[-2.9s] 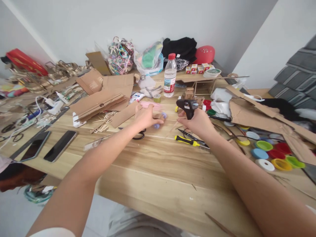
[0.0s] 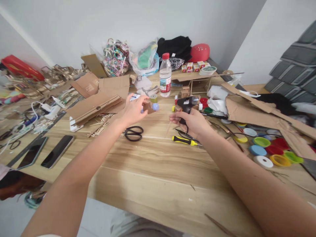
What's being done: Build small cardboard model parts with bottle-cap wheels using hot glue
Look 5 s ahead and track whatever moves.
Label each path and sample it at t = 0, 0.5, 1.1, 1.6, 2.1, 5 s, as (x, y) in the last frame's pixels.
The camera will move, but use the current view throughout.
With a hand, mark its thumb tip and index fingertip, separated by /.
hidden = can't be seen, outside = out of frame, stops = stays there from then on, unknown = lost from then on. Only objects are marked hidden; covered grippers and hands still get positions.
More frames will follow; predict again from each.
black hot glue gun: (187, 105) (195, 99) (187, 103) (186, 104) (201, 93) (180, 167)
cardboard axle assembly with blue bottle-cap wheels: (148, 107) (155, 117) stops
left hand: (145, 110)/(149, 100) (152, 119)/(157, 109) (150, 120)/(153, 110) (149, 120)/(152, 105) (113, 135)/(116, 140) unknown
right hand: (170, 115)/(177, 111) (179, 108)/(185, 106) (172, 114)/(177, 111) (170, 115)/(177, 112) (178, 99)/(188, 105) (208, 128)/(204, 138)

